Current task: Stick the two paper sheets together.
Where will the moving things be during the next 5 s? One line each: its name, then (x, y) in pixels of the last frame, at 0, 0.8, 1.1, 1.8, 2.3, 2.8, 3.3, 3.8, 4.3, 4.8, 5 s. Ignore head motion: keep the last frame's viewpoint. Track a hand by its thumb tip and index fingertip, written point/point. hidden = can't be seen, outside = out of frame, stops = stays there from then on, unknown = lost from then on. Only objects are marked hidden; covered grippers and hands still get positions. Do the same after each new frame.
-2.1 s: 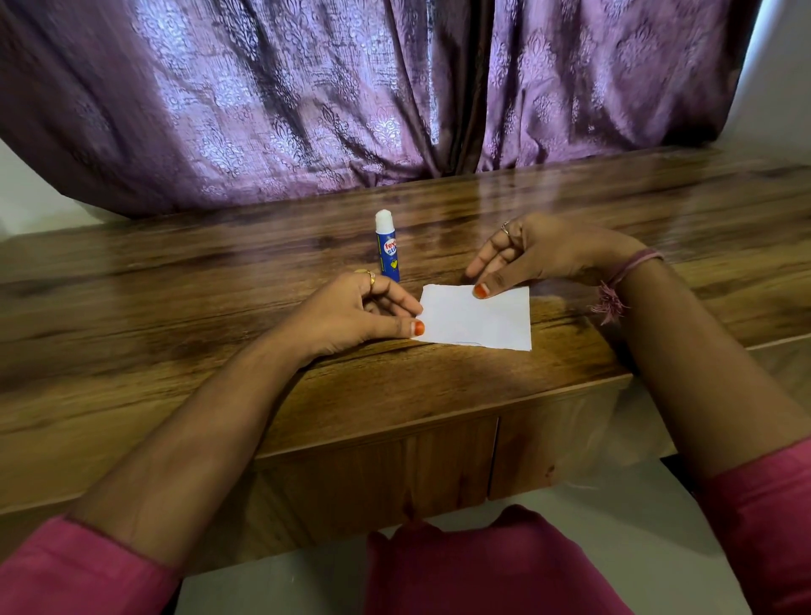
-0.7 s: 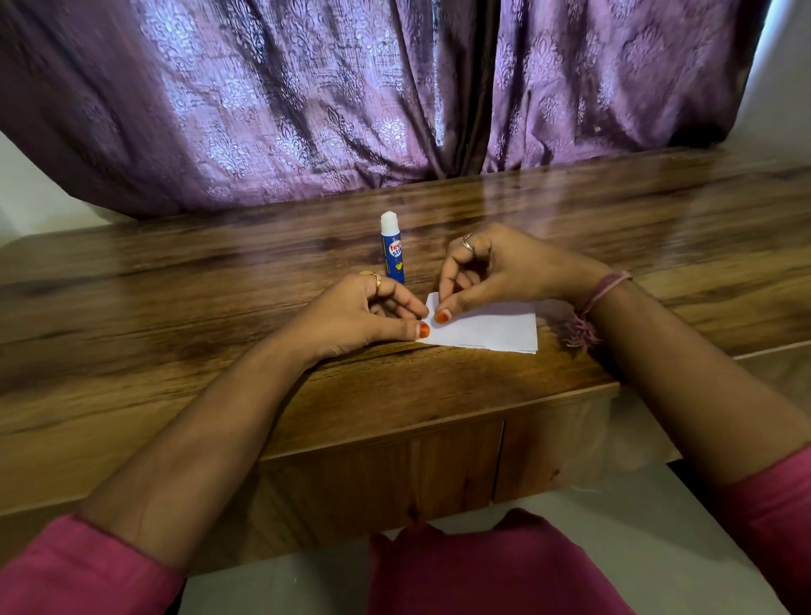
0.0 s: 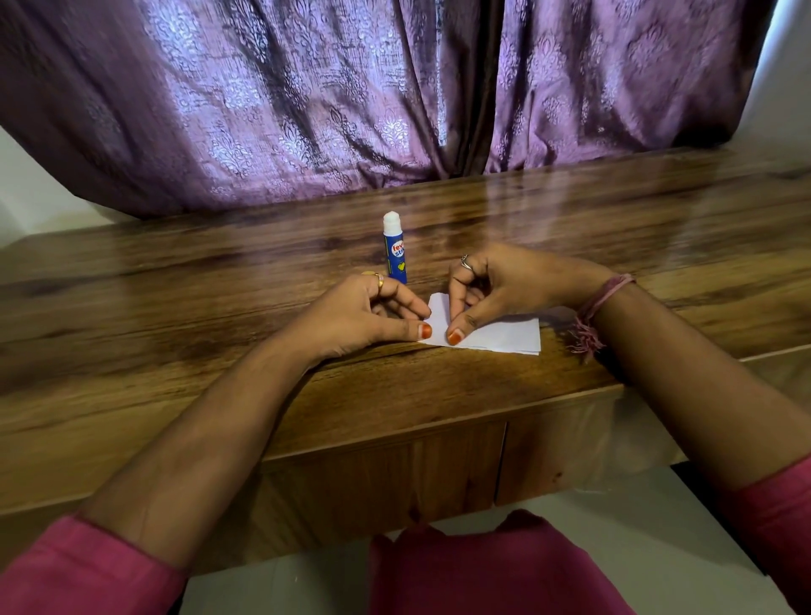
white paper sheets: (487, 332) (476, 323) (481, 323) (482, 324) (481, 320) (475, 320) (473, 321) (474, 320) (473, 321) (478, 316) (492, 311)
left hand: (426, 337)/(427, 316) (426, 337)/(429, 316) (427, 335)/(430, 316) (428, 335)/(431, 317) (425, 324)/(432, 315) (414, 295)/(436, 293) (550, 415)/(520, 324) (549, 411)/(523, 334) (547, 415)/(524, 336) (548, 400)/(496, 345) (533, 377)/(473, 328)
right hand: (448, 340)/(449, 325) (483, 350)/(483, 336) (508, 353)/(506, 338) (539, 353)/(536, 347) (528, 303)/(503, 303) (535, 320)/(503, 309) (547, 326)/(510, 309) (553, 350)/(511, 343) (559, 310)/(525, 311) (564, 328)/(528, 331) (561, 335)/(534, 346)

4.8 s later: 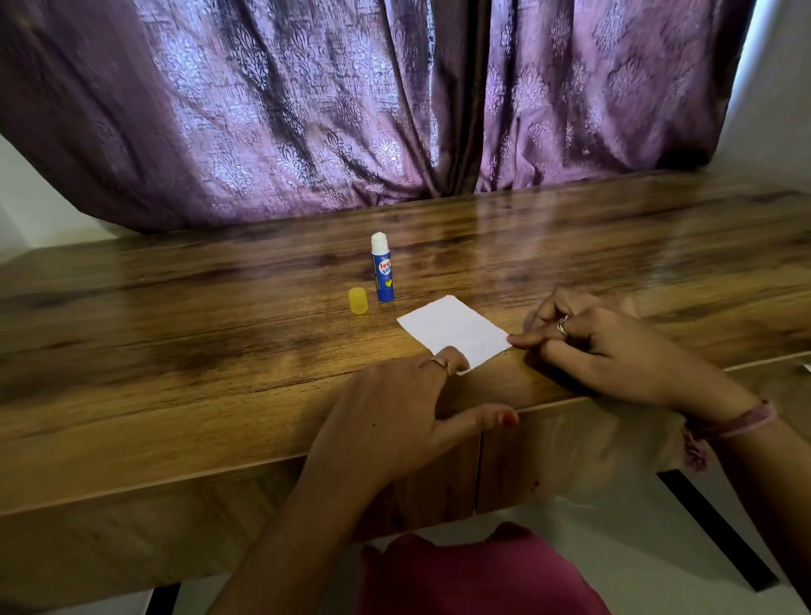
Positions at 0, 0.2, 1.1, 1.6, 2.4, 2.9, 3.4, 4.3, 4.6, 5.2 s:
white paper sheets: (455, 331) (468, 326) (477, 331) (477, 331) (477, 330) (478, 338) (470, 340) (469, 340) (471, 335) (487, 333)
left hand: (512, 410)/(472, 358) (500, 388)/(452, 342) (505, 413)/(490, 350) (508, 412)/(492, 353) (496, 392)/(476, 349) (472, 370)/(433, 321) (514, 432)/(503, 352) (520, 433)/(510, 356) (523, 416)/(500, 356) (512, 398)/(483, 331)
right hand: (534, 343)/(503, 345) (532, 349)/(507, 359) (529, 333)/(549, 375) (525, 332)/(502, 383) (556, 296)/(545, 329) (561, 325)/(525, 372) (549, 326)/(509, 362) (552, 299)/(530, 341) (551, 302)/(529, 344) (562, 321)/(535, 368)

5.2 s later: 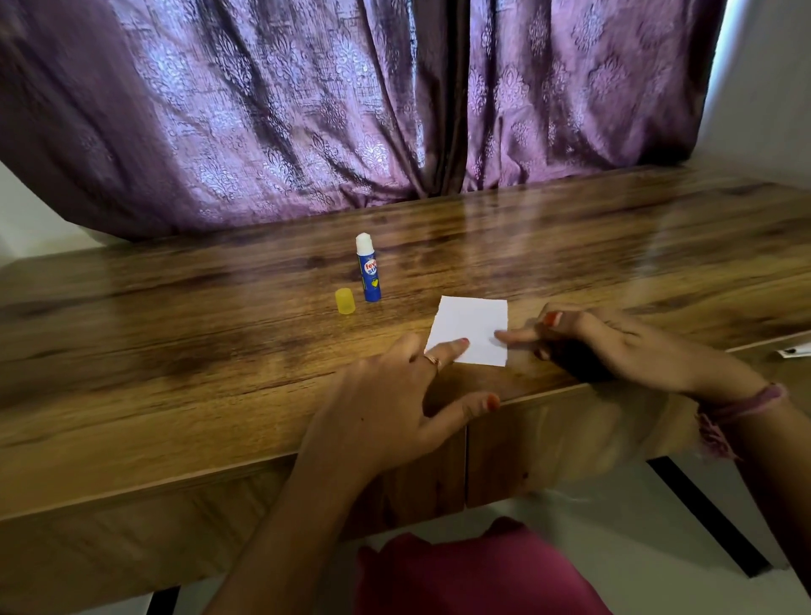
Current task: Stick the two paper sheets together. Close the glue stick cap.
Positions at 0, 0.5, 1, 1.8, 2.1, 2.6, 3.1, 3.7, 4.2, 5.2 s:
white paper sheets: (469, 328) (472, 331) (465, 327) (454, 327) (449, 328) (451, 331) (460, 308) (456, 286) (437, 289) (437, 289)
blue glue stick: (369, 268) (369, 268) (369, 268) (369, 268) (369, 268) (369, 268) (369, 268) (369, 268) (369, 267) (376, 240)
left hand: (492, 391)/(466, 327) (505, 424)/(490, 345) (504, 425)/(492, 346) (500, 412)/(490, 349) (499, 415)/(490, 346) (493, 422)/(490, 347) (398, 349)/(381, 359) (344, 280)/(324, 279) (383, 274)/(366, 254) (392, 255)/(385, 247)
right hand: (542, 315)/(516, 361) (528, 326)/(544, 369) (518, 316)/(496, 368) (521, 271)/(506, 311) (527, 280)/(509, 308) (507, 339)/(482, 333) (503, 311)/(475, 318) (491, 278)/(468, 281) (437, 249)/(424, 252) (395, 275)/(386, 269)

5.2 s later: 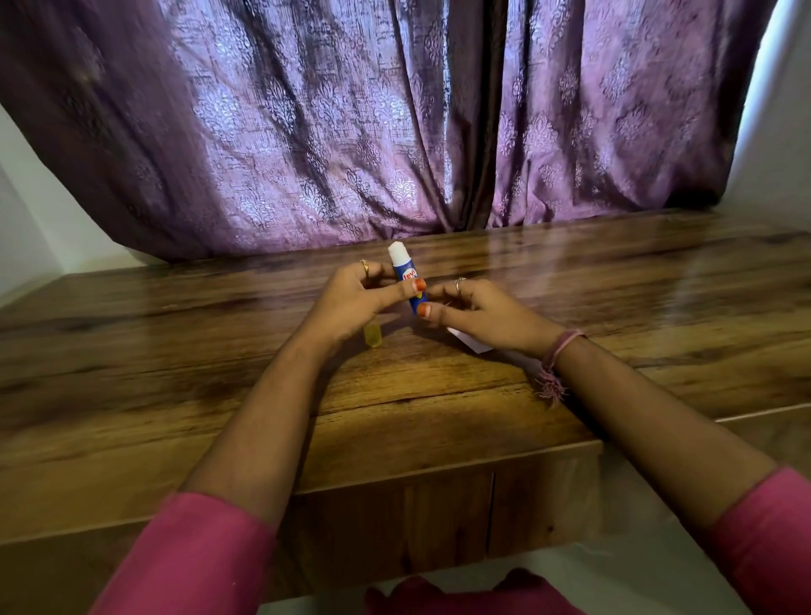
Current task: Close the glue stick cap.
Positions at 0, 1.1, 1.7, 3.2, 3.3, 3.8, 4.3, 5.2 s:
right hand: (423, 311)/(414, 304) (421, 330)/(411, 324) (425, 328)/(414, 324) (422, 329)/(412, 317) (419, 331)/(417, 320) (422, 330)/(409, 323) (413, 333)/(421, 323) (417, 325)/(431, 314)

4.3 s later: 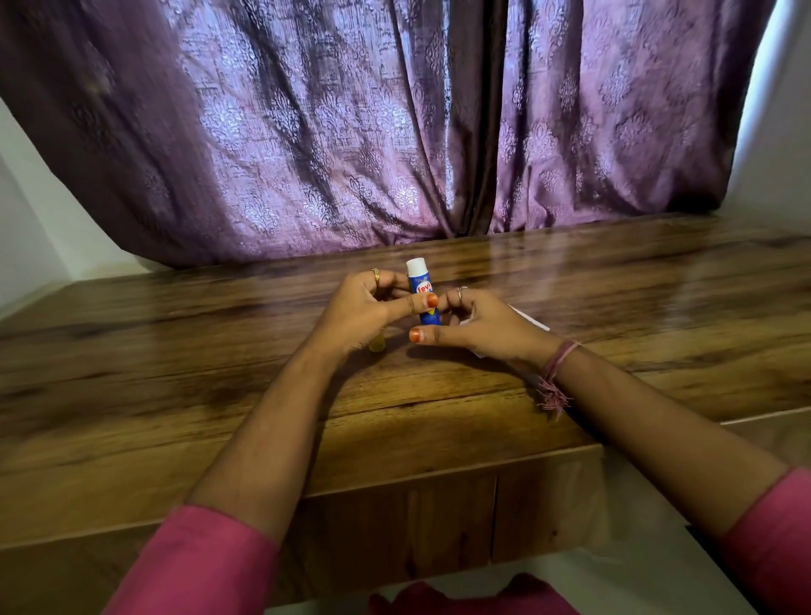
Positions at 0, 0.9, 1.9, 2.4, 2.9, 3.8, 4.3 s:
yellow glue cap: (376, 344) (376, 344) (378, 266) (392, 275) (392, 278) (397, 269) (407, 256)
left hand: (431, 304)/(429, 295) (431, 303)/(429, 287) (378, 269)/(372, 260) (395, 274)/(386, 268) (397, 281)/(389, 273) (401, 281)/(393, 264) (429, 303)/(400, 242)
right hand: (416, 338)/(423, 328) (420, 330)/(434, 319) (429, 327)/(444, 321) (428, 328)/(437, 321) (424, 325)/(433, 316) (422, 317)/(432, 315) (419, 322)/(437, 310)

